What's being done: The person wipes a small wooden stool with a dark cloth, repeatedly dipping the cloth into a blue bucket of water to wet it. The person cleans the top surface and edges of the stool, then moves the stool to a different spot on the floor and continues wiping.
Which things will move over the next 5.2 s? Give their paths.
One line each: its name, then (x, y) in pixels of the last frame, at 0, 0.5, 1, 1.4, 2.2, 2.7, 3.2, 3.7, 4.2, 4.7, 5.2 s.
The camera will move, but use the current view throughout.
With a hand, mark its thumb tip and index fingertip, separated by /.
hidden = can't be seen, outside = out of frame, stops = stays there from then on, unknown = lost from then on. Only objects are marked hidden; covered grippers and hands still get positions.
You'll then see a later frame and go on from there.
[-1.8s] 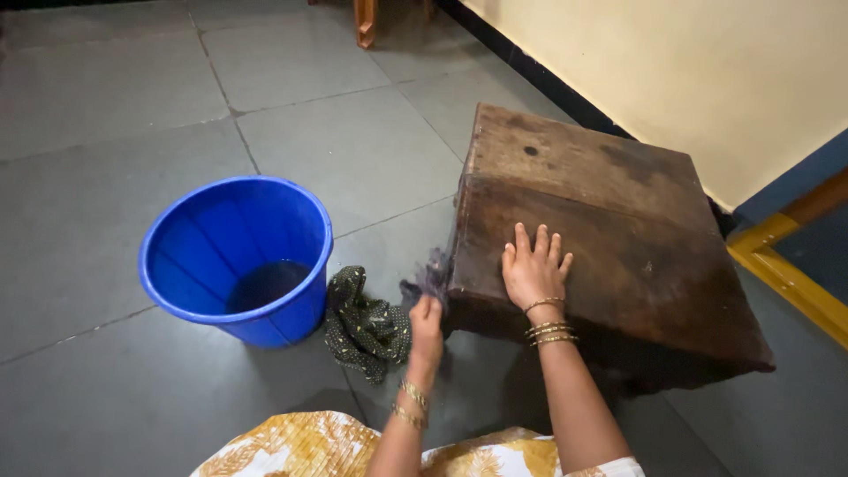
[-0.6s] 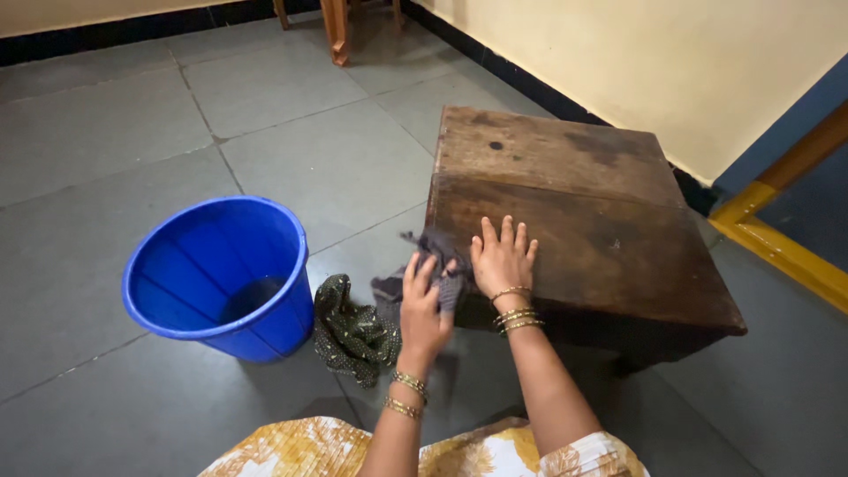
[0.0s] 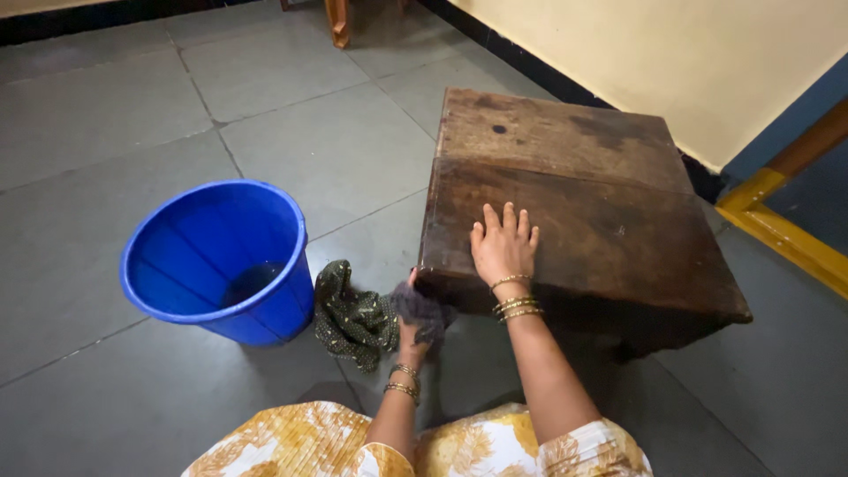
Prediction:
dark grey-purple cloth: (423, 309) (397, 304) (407, 321) (400, 311) (400, 311) (432, 339) (419, 344) (458, 334) (496, 336) (594, 255) (574, 277)
left hand: (435, 307)/(416, 275) (409, 319)/(406, 290) (434, 320)/(425, 296) (406, 324)/(405, 327) (407, 329)/(408, 324) (413, 316)/(415, 297) (414, 307)/(420, 295) (424, 289)/(410, 263) (505, 261)/(497, 245) (484, 249)/(483, 235) (453, 229)/(458, 219)
right hand: (476, 226)/(490, 205) (476, 226)/(489, 205) (476, 228)/(490, 208) (478, 226)/(491, 208) (408, 334)/(409, 322) (458, 317)/(458, 314) (440, 310)/(437, 317) (507, 318)/(494, 329) (535, 326)/(518, 316) (647, 251)/(615, 247) (595, 239)/(615, 223)

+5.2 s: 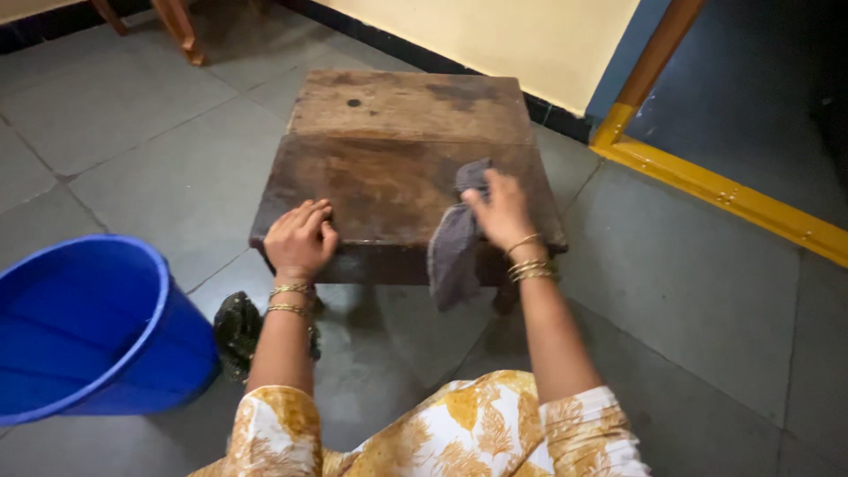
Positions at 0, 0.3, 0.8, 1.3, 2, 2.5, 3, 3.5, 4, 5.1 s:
dark grey-purple cloth: (460, 236) (445, 229) (483, 224) (435, 222) (493, 242) (495, 231) (500, 228) (505, 251) (513, 250) hidden
left hand: (325, 220)/(328, 209) (321, 220)/(323, 210) (319, 220)/(323, 212) (314, 217)/(317, 204) (497, 210)/(479, 193) (515, 192)/(493, 172) (513, 188)/(490, 181) (522, 208)/(504, 191) (526, 197)/(515, 168) (527, 200)/(518, 171)
right hand: (467, 194)/(483, 175) (420, 204)/(429, 200) (487, 152)/(501, 159) (412, 195)/(432, 171) (498, 198)/(524, 192) (487, 163)/(501, 164) (501, 199)/(519, 202) (535, 216)/(525, 216) (531, 232)/(525, 217) (506, 215)/(508, 199)

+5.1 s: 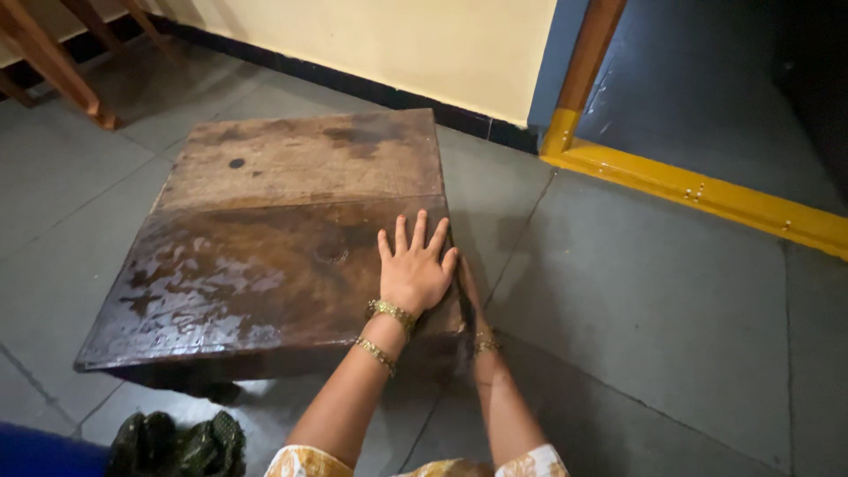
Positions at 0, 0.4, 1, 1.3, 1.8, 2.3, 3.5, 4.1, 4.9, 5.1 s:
dark grey-purple cloth: hidden hidden (462, 337) (453, 339) (458, 344) (380, 364) (396, 379) (314, 363) outside outside
left hand: (454, 252)/(442, 217) (453, 253)/(442, 218) (454, 253)/(443, 220) (453, 263)/(450, 228) (439, 280)/(442, 249) (314, 279)/(321, 257) (309, 289)/(309, 270) (298, 344)/(301, 318) (9, 370)/(66, 331) outside/(0, 365)
right hand: (454, 254)/(456, 234) (447, 239)/(449, 219) (464, 272)/(459, 253) (483, 310)/(478, 291) (454, 330)/(498, 327) (357, 352)/(384, 326) (416, 361)/(411, 351) (335, 344)/(341, 326) (106, 351)/(80, 336) (26, 386)/outside

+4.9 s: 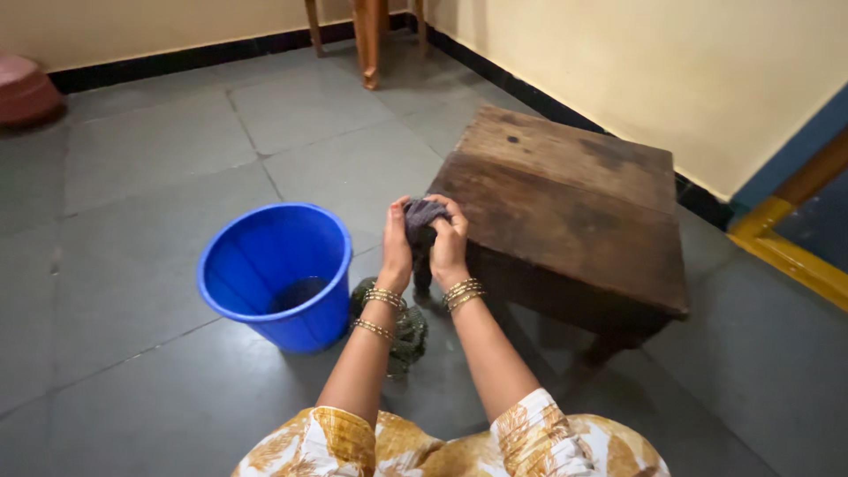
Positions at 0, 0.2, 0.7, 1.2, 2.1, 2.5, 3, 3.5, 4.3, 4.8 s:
dark grey-purple cloth: (423, 219) (380, 221) (310, 261) (294, 298) (294, 298) (294, 298) (294, 298) (199, 469) (198, 460) (193, 473)
blue plastic bucket: (280, 274) (280, 274) (280, 274) (298, 271) (285, 286) (210, 342) (83, 462) outside stops
left hand: (394, 206)/(411, 199) (358, 209)/(369, 204) (293, 230)/(291, 233) (295, 267)/(285, 273) (286, 333)/(283, 337) (223, 408)/(213, 403) outside outside/(171, 466) outside/(213, 455) outside/(214, 462)
right hand: (431, 219)/(426, 204) (389, 219)/(384, 203) (331, 250)/(325, 233) (334, 255)/(331, 240) (304, 335)/(303, 329) (242, 414)/(250, 396) outside (207, 433)/(207, 426) (195, 413)/(199, 407) (185, 434)/(190, 428)

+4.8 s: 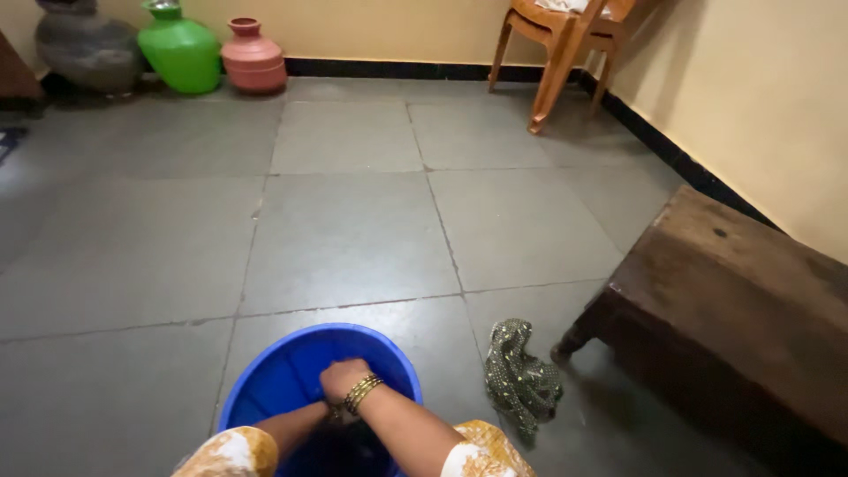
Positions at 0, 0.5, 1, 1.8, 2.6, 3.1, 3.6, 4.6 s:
dark grey-purple cloth: (351, 431) (365, 420) (344, 369) (309, 345) (308, 344) (329, 371) (334, 360) (557, 322)
left hand: (354, 448)/(359, 427) (339, 447)/(358, 432) (320, 361)/(324, 339) (293, 322)/(317, 328) (304, 328)/(319, 325) (317, 334)/(333, 331) (317, 317)/(336, 319) (553, 296)/(535, 289)
right hand: (335, 389)/(335, 385) (357, 379)/(357, 379) (341, 364)/(337, 371) (272, 343)/(294, 349) (279, 341)/(276, 331) (305, 310)/(313, 337) (311, 301)/(319, 329) (574, 312)/(575, 313)

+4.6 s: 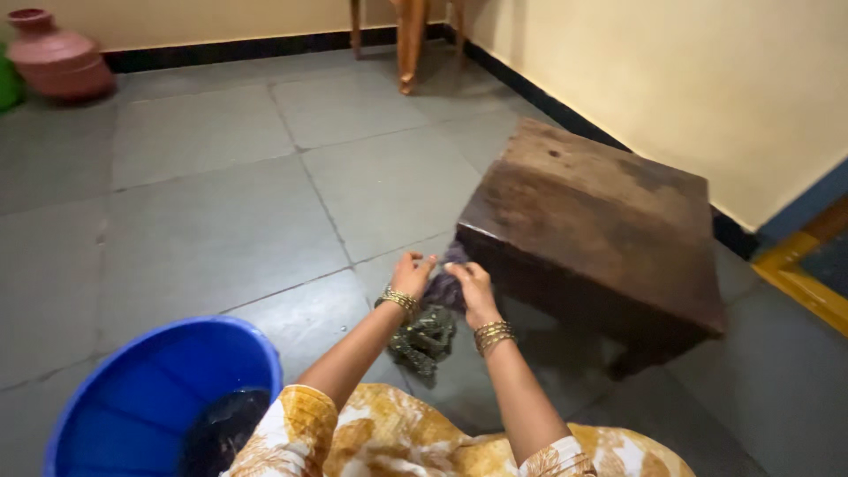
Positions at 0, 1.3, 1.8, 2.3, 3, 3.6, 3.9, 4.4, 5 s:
dark grey-purple cloth: (447, 281) (631, 330) (654, 366) (646, 373) (610, 373) (578, 374) (560, 378) (548, 358) (554, 362)
small wooden stool: (599, 232) (599, 232) (599, 232) (589, 227) (569, 217) stops
left hand: (433, 258)/(419, 256) (578, 285)/(569, 247) (560, 257)/(557, 243) (547, 254)/(555, 241) (540, 231)/(524, 224) (536, 228)/(528, 224) (533, 228)/(527, 223) stops
right hand: (448, 268)/(452, 269) (591, 326)/(636, 329) (638, 357)/(671, 367) (678, 365)/(670, 357) (602, 360)/(597, 354) (557, 366)/(602, 380) (547, 365)/(585, 385) (551, 357)/(555, 357) (554, 352)/(556, 349)

